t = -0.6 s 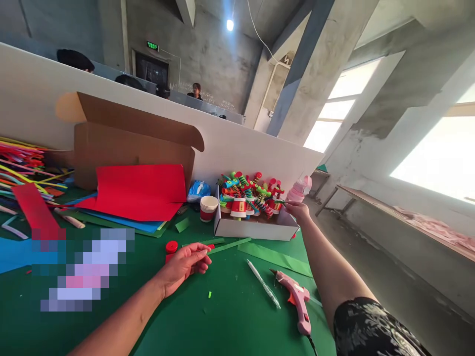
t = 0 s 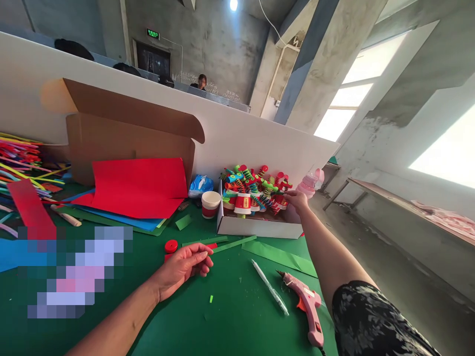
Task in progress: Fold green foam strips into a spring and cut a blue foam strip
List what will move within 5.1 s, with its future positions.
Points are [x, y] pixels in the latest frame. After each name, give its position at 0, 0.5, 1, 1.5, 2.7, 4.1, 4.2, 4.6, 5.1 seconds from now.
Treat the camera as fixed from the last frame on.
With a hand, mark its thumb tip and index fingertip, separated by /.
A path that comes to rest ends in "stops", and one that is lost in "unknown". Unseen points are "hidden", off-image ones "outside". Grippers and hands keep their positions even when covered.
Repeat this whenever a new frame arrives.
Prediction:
green folded foam spring: [282, 193] [292, 189] [200, 242] [205, 248] [208, 246] [205, 243] [205, 243] [206, 239] [207, 238]
left hand: [210, 251]/[212, 254] [211, 254]/[211, 257] [197, 239]/[199, 244] [194, 231]/[200, 243] [201, 246]/[200, 242] [194, 242]/[193, 237] [194, 243]/[193, 237] [195, 240]/[193, 235] [193, 239]/[188, 237]
right hand: [281, 197]/[285, 194] [292, 188]/[298, 190] [209, 247]/[211, 242] [215, 248]/[216, 245] [226, 237]/[215, 242] [214, 250]/[216, 241] [215, 249]/[216, 239] [219, 246]/[222, 238] [223, 245]/[222, 244]

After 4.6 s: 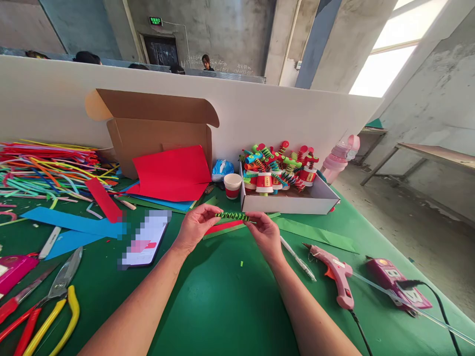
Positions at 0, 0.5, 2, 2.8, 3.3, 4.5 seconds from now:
narrow red foam strip: [223, 226] [223, 226] [223, 226] [223, 226] [223, 226] [244, 236]
left hand: [222, 217]/[220, 213] [221, 215]/[216, 214] [228, 219]/[226, 218] [223, 216]/[221, 220] [223, 220]/[221, 216] [215, 223]/[214, 229]
right hand: [245, 222]/[247, 215] [248, 220]/[246, 219] [237, 224]/[236, 222] [239, 222]/[238, 222] [241, 223]/[242, 217] [236, 228]/[234, 236]

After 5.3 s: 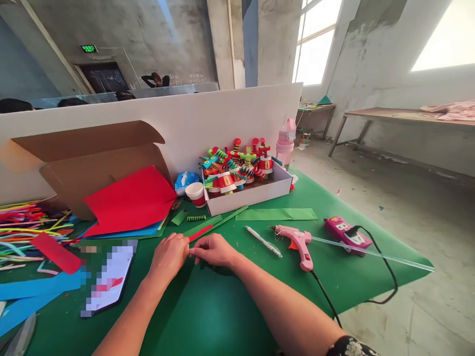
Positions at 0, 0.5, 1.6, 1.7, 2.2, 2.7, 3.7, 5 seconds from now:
long narrow green foam strip: [223, 221] [243, 202] [215, 227] [216, 227] [217, 221] [220, 216] [201, 216] [175, 273]
left hand: [185, 244]/[188, 251] [199, 237]/[200, 230] [189, 243]/[182, 258] [188, 245]/[180, 259] [192, 244]/[188, 257] [183, 237]/[179, 250] [158, 226]/[157, 240] [154, 231]/[153, 231]
right hand: [188, 252]/[191, 260] [205, 216]/[200, 228] [235, 193]/[227, 201] [241, 191]/[231, 198] [225, 201]/[218, 207] [222, 204]/[223, 210] [234, 197]/[240, 203] [216, 292]/[206, 276]

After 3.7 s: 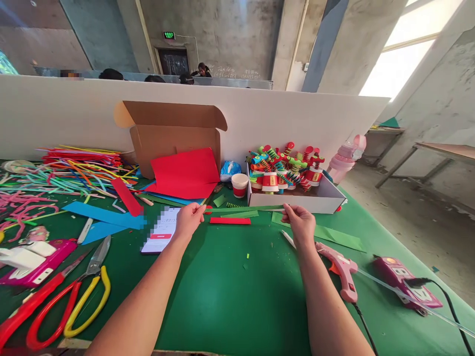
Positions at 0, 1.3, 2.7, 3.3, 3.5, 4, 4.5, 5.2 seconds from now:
long narrow green foam strip: [245, 208] [217, 250] stops
left hand: [209, 204]/[203, 215] [198, 207]/[196, 206] [194, 206]/[201, 193] [193, 196]/[198, 181] [191, 197]/[201, 184] [201, 205]/[202, 201] [203, 203]/[200, 201] [198, 202]/[198, 203]
right hand: [284, 201]/[285, 209] [249, 282]/[241, 264] stops

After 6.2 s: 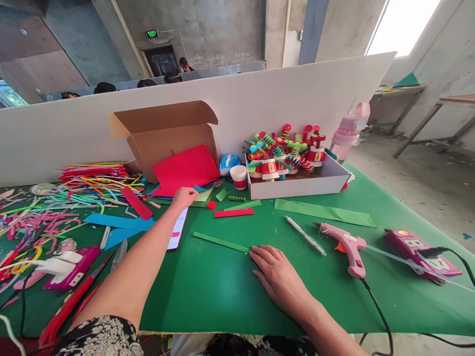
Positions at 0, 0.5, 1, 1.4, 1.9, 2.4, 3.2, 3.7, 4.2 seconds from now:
left hand: [197, 194]/[198, 197] [204, 200]/[202, 197] [204, 199]/[202, 198] [203, 199]/[202, 197] [198, 193]/[200, 195] [203, 201]/[203, 199] [197, 193]/[198, 195] unknown

